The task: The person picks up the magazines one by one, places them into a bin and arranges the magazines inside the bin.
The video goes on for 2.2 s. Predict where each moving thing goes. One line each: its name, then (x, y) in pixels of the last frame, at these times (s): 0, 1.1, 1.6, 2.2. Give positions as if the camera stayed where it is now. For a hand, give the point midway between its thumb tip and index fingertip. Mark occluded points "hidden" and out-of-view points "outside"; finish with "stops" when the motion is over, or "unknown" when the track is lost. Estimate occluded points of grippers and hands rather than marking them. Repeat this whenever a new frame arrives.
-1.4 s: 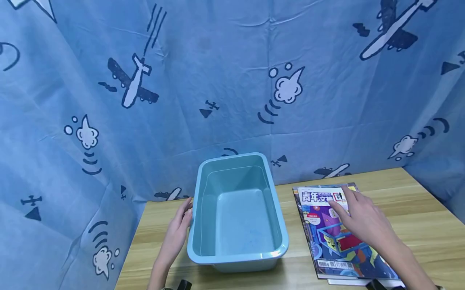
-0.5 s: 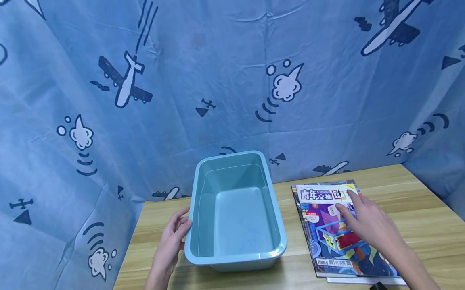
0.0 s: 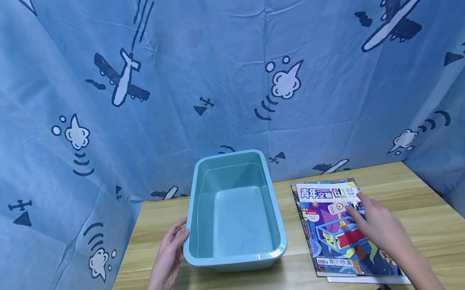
right hand: (361, 201) (372, 208) (379, 211) (385, 212)

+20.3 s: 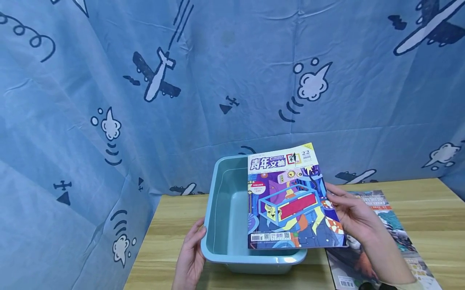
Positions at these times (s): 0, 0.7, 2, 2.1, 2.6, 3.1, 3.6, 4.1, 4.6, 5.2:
purple illustrated magazine: (290, 197) (285, 197) (271, 194) (269, 194) (263, 193) (261, 194) (261, 194) (261, 194) (259, 193) (257, 193)
right hand: (334, 187) (328, 188) (312, 183) (310, 183) (304, 183) (302, 184) (302, 184) (301, 183) stops

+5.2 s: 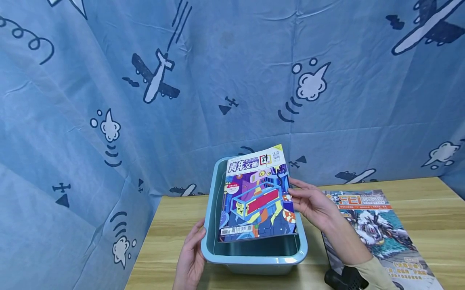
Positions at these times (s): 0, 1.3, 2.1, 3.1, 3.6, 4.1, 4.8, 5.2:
purple illustrated magazine: (256, 193) (253, 194) (249, 199) (247, 202) (247, 203) (247, 203) (261, 231) (261, 231)
right hand: (297, 182) (292, 181) (288, 182) (284, 184) (283, 184) (281, 184) (286, 184) (290, 183)

